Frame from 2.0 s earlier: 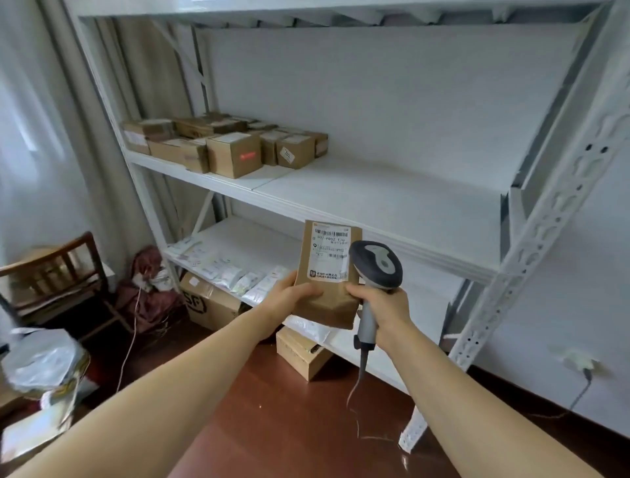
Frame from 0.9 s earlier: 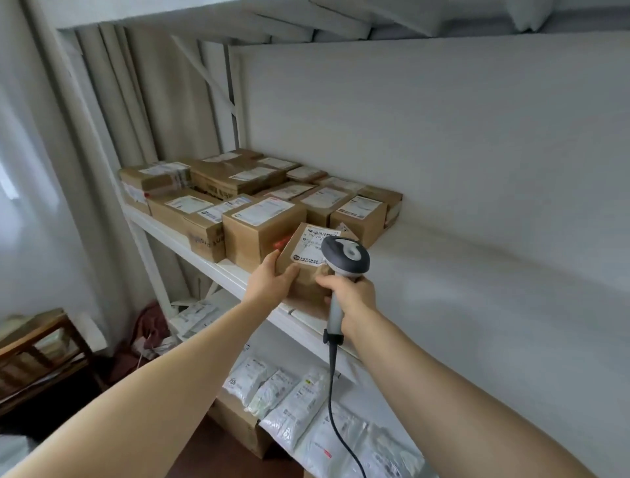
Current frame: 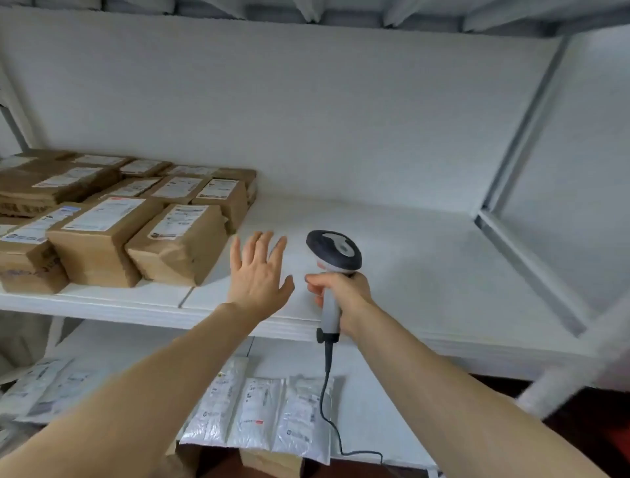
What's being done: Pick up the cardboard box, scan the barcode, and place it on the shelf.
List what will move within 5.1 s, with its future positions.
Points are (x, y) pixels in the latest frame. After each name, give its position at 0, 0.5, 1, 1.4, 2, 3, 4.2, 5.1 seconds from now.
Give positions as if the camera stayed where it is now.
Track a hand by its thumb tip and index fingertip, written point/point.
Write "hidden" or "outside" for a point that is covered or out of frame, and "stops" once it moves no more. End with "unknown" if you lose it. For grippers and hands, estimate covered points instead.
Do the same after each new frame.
gray handheld barcode scanner: (333, 266) outside hidden hidden hidden hidden hidden hidden
left hand: (291, 279)/(279, 239) outside outside unknown
right hand: (306, 281)/(312, 275) outside unknown

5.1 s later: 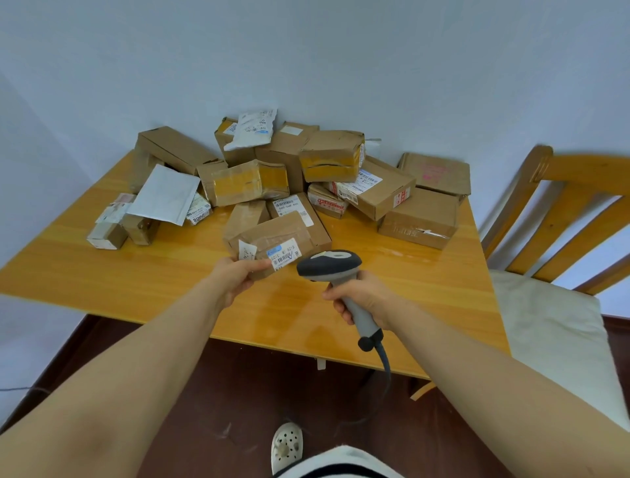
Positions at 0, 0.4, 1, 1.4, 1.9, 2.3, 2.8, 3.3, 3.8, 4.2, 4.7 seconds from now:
gray handheld barcode scanner: (338, 278) (335, 274) (330, 276) (327, 277) (315, 275) (137, 424) hidden hidden hidden hidden hidden
small cardboard box with blue-marked label: (274, 244) (266, 247) (258, 249) (255, 251) (235, 307) outside hidden hidden hidden hidden hidden
left hand: (271, 263)/(259, 260) (264, 266)/(252, 263) (257, 269)/(246, 265) (255, 271)/(247, 267) (211, 328)/(218, 326) outside unknown
right hand: (321, 298)/(330, 299) (319, 296)/(329, 297) (314, 298)/(325, 299) (311, 298)/(320, 299) (289, 285)/(294, 281) outside/(111, 449) unknown

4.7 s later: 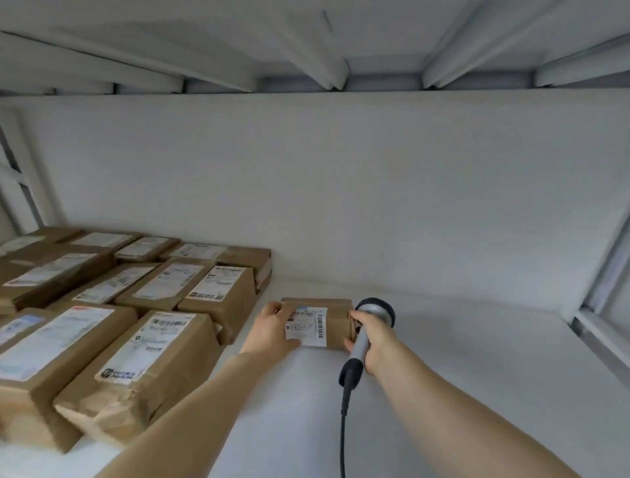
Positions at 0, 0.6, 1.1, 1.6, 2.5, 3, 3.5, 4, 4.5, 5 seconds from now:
gray handheld barcode scanner: (369, 326) (361, 304) (387, 313) (381, 316) outside hidden hidden hidden hidden hidden
small cardboard box with blue-marked label: (317, 323) (311, 281) (304, 273) (293, 268) (309, 302) hidden hidden hidden hidden hidden
left hand: (298, 341)/(297, 305) (293, 283)/(308, 257) (309, 291)/(338, 272) (308, 292)/(315, 281) (431, 433)/(441, 394) unknown
right hand: (340, 311)/(349, 323) (339, 291)/(340, 303) (366, 304)/(368, 312) (358, 307)/(360, 317) (516, 463)/outside unknown

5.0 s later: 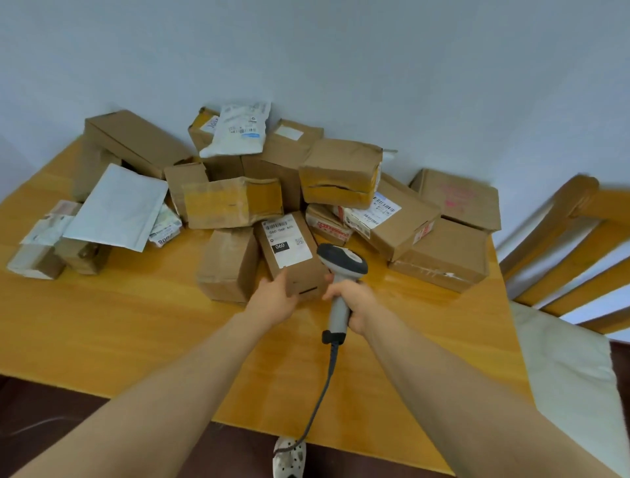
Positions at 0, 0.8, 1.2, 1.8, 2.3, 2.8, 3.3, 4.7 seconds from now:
gray handheld barcode scanner: (342, 275) (393, 329) (433, 301) (455, 292) (471, 293) (485, 301) (492, 292) (422, 262)
flat wide cardboard box with red-printed tape: (388, 218) (388, 218) (392, 214) (409, 222) (417, 222) (419, 243) (382, 259) (274, 193)
long cardboard box with 060 label: (291, 255) (339, 313) (361, 337) stops
left hand: (296, 291)/(285, 261) (328, 360)/(322, 351) (402, 237)/(365, 244) (414, 237)/(402, 245) (409, 233)/(414, 248) (409, 255)/(412, 267) (370, 272)/(355, 265) (261, 218)/(246, 206)
right hand: (322, 300)/(323, 283) (381, 368)/(374, 346) (409, 329)/(406, 308) (427, 316)/(426, 295) (440, 317)/(440, 294) (453, 323)/(454, 302) (457, 301)/(459, 293) (391, 268)/(396, 274)

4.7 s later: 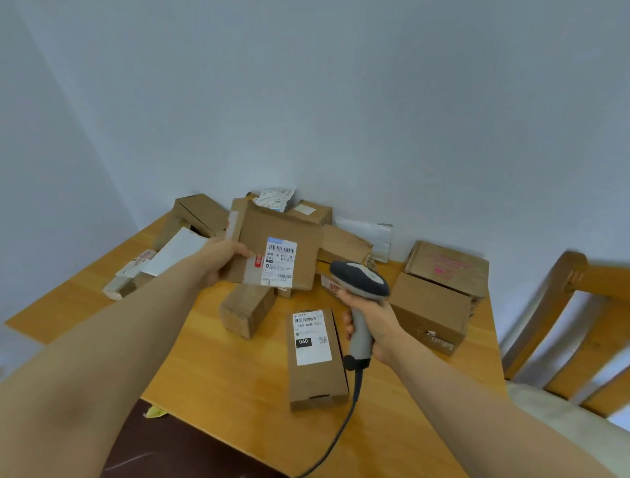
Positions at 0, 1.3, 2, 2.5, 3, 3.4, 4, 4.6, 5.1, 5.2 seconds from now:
gray handheld barcode scanner: (360, 296) (346, 287) (358, 285) (247, 369) outside hidden hidden hidden hidden hidden
flat wide cardboard box with red-printed tape: (275, 246) (272, 252) (272, 263) (122, 429) hidden hidden hidden hidden hidden hidden
left hand: (254, 257)/(248, 250) (250, 268)/(243, 256) (239, 277)/(241, 268) (67, 462)/(94, 434) unknown
right hand: (335, 297)/(341, 304) (323, 305)/(334, 305) (331, 290)/(334, 289) (215, 407)/(226, 386) unknown

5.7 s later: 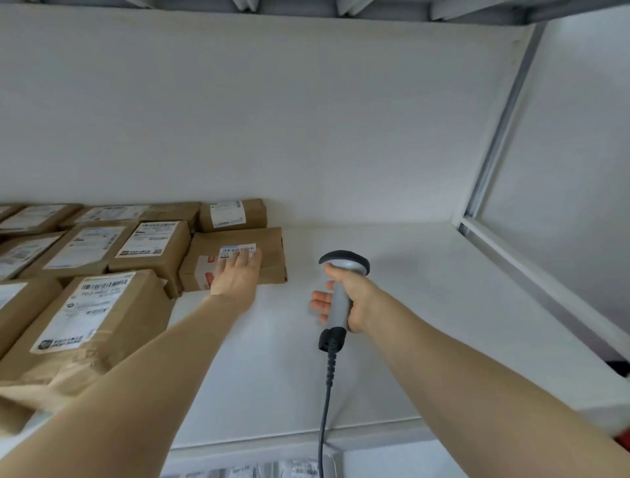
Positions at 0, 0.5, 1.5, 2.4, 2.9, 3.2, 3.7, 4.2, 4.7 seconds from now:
gray handheld barcode scanner: (343, 280) (587, 445) hidden hidden hidden hidden hidden hidden hidden
flat wide cardboard box with red-printed tape: (234, 258) (268, 300) hidden hidden hidden hidden hidden hidden hidden
left hand: (243, 282)/(254, 245) (451, 385)/(449, 337) outside unknown
right hand: (317, 266)/(319, 285) (533, 443)/(553, 458) unknown

